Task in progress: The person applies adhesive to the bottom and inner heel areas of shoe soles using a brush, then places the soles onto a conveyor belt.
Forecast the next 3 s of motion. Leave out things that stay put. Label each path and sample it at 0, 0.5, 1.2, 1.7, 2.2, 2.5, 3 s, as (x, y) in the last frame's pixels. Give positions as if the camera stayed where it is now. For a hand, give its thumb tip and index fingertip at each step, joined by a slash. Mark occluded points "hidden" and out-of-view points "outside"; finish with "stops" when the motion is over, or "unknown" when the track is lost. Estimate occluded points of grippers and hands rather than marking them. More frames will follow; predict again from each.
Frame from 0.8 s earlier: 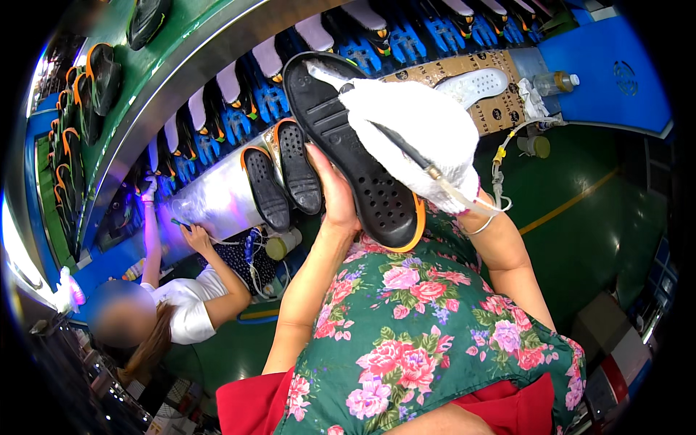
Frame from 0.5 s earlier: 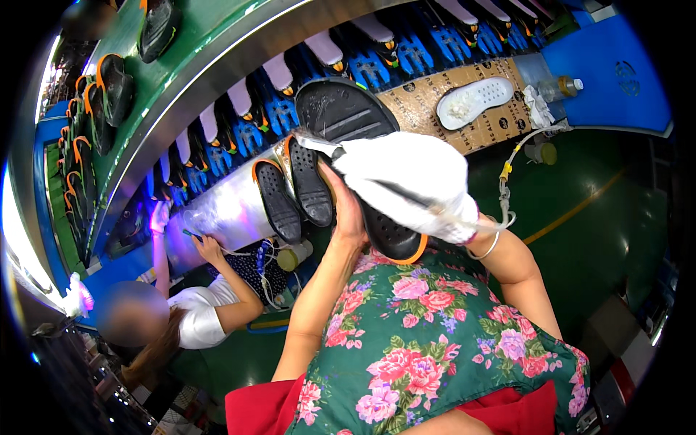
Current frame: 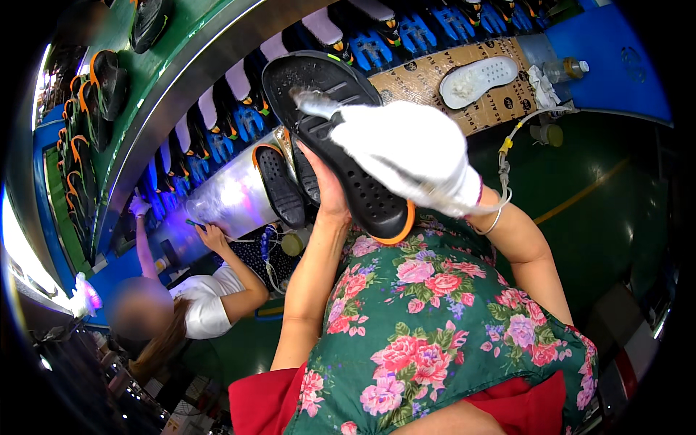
black shoe sole with orange and green trim: (337, 147) (296, 131) (270, 127) (275, 122) (261, 120) (260, 116) (281, 99)
glue brush with feed tube: (370, 136) (358, 197) (360, 197) (370, 169) (360, 219) (355, 230) (384, 195)
left hand: (294, 148)/(342, 115) (244, 145)/(329, 106) (224, 149)/(308, 98) (224, 141)/(326, 97) (215, 145)/(301, 88) (208, 141)/(300, 90) (218, 120)/(318, 77)
right hand: (368, 159)/(347, 140) (356, 199)/(332, 187) (350, 209)/(335, 195) (362, 182)/(350, 164) (352, 221)/(339, 209) (353, 231)/(333, 224) (369, 202)/(359, 190)

